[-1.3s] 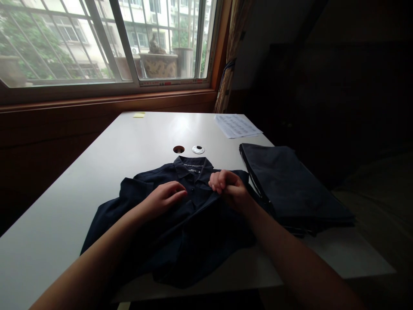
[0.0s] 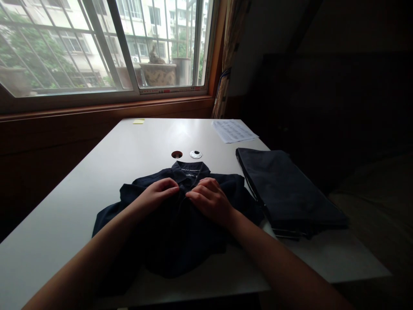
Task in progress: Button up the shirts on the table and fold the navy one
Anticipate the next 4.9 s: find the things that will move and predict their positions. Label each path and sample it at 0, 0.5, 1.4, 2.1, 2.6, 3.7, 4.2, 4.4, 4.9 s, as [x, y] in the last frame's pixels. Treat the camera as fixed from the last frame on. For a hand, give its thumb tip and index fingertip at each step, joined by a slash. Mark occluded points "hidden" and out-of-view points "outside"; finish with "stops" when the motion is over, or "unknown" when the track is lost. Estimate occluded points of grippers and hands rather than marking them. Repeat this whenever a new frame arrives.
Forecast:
navy button-up shirt: [181, 217] [177, 217] [178, 216] [180, 217] [180, 217] [178, 214] [180, 209] [180, 210] [179, 212]
left hand: [180, 189]/[179, 191] [172, 190]/[172, 193] [180, 197]/[181, 200] [180, 203]/[184, 206] [182, 202]/[186, 198] [175, 193]/[176, 182] [173, 197]/[174, 178] [174, 191]/[175, 180] [174, 193]/[177, 182]
right hand: [193, 198]/[186, 196] [196, 202]/[192, 203] [187, 203]/[185, 204] [191, 203]/[187, 202] [192, 202]/[187, 202] [185, 213]/[183, 208] [202, 188]/[198, 186] [199, 193]/[193, 190] [190, 205]/[190, 205]

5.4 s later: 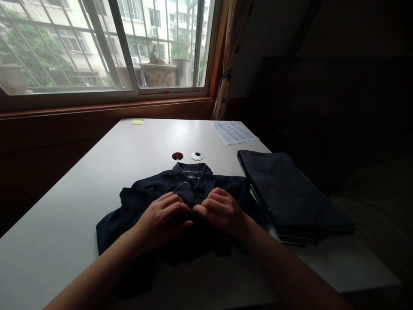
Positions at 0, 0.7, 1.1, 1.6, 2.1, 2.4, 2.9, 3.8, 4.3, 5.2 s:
navy button-up shirt: [187, 219] [188, 221] [188, 222] [188, 224] [187, 223] [187, 223] [186, 223] [184, 220] [186, 211] [194, 206]
left hand: [188, 222]/[189, 215] [184, 219]/[189, 222] [185, 214]/[194, 206] [185, 214]/[189, 211] [184, 214]/[187, 214] [184, 211]/[187, 212] [183, 212]/[186, 213] [178, 202]/[179, 202] [165, 184]/[163, 182] [178, 231]/[188, 195]
right hand: [200, 211]/[196, 212] [198, 210]/[192, 210] [199, 209]/[193, 211] [200, 210]/[194, 212] [192, 219]/[193, 211] [194, 214]/[193, 214] [193, 213]/[190, 210] [200, 210]/[193, 212] [213, 195]/[208, 196] [233, 170]/[229, 167]

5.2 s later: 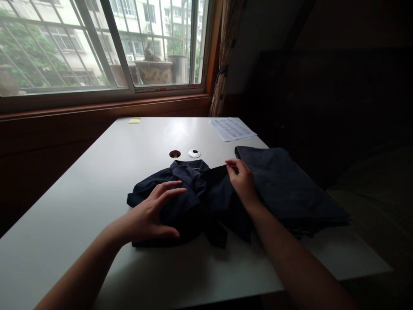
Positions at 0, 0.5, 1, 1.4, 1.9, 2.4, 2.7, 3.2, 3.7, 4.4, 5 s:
navy button-up shirt: [190, 202] [183, 198] [178, 197] [178, 203] [182, 205] [181, 209] [180, 209] [180, 208] [180, 209] [181, 209] [183, 212]
left hand: [175, 227]/[184, 191] [146, 185]/[151, 182] [124, 177]/[126, 183] [124, 173]/[124, 172] [176, 213]/[173, 215] [173, 208]/[179, 198] [175, 204]/[176, 202] [171, 197]/[169, 202] [174, 199]/[171, 205] [176, 203]/[172, 209] [182, 206]/[191, 199]
right hand: [229, 166]/[226, 163] [200, 219]/[204, 207] [210, 203]/[204, 203] [218, 202]/[215, 206] [193, 211]/[190, 204] [193, 205]/[185, 192] [194, 200]/[190, 196] [200, 198]/[197, 204] [194, 200]/[188, 193] [194, 202]/[192, 202] [193, 204]/[191, 203]

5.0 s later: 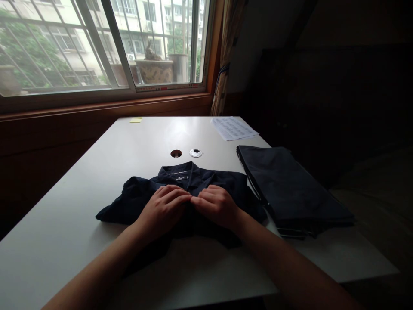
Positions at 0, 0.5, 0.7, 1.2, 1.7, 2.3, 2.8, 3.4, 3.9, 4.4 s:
navy button-up shirt: [185, 212] [183, 212] [182, 212] [181, 204] [183, 200] [184, 202] [182, 199] stops
left hand: [184, 206]/[192, 199] [182, 202]/[184, 203] [182, 201]/[181, 203] [164, 182]/[163, 185] [168, 192]/[169, 185] [174, 216]/[178, 204] [167, 212]/[171, 207] [172, 204]/[177, 200] [189, 210]/[189, 209] [190, 210]/[194, 210]
right hand: [195, 204]/[193, 203] [194, 205]/[191, 204] [192, 208]/[190, 208] [210, 191]/[205, 190] [212, 181]/[207, 180] [196, 231]/[203, 220] [218, 198]/[211, 200] [219, 195]/[219, 199] [194, 204]/[196, 204] [194, 216]/[197, 208]

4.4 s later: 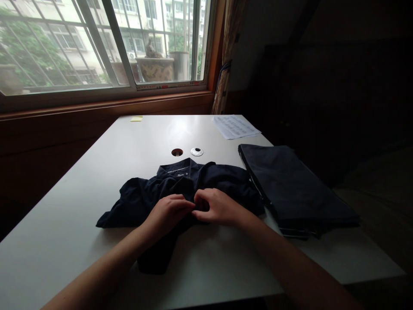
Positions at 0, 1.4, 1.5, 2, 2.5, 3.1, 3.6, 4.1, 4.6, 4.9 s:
right hand: [195, 215]/[198, 208] [205, 215]/[201, 214] [203, 214]/[200, 213] [198, 203]/[199, 206] [201, 204]/[204, 204] [201, 207]/[195, 206] [200, 206]/[197, 206] [197, 206]/[195, 207] [198, 209]/[196, 208] [196, 209]/[195, 209]

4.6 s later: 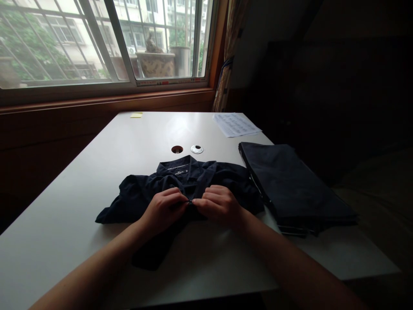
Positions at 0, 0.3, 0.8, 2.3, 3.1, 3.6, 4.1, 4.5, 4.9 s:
navy button-up shirt: [186, 196] [186, 196] [185, 198] [185, 199] [186, 201] stops
left hand: [187, 204]/[187, 206] [185, 203]/[188, 204] [180, 196]/[182, 195] [155, 172]/[152, 179] [180, 195]/[179, 198] [182, 203]/[180, 205] [181, 194]/[181, 194] [180, 189]/[181, 190] [178, 187]/[180, 189]
right hand: [197, 206]/[195, 205] [196, 206]/[194, 206] [199, 198]/[196, 199] [242, 166]/[246, 164] [220, 171]/[218, 171] [202, 187]/[198, 188] [196, 213]/[185, 212] [197, 210]/[190, 211] [197, 207]/[191, 208]

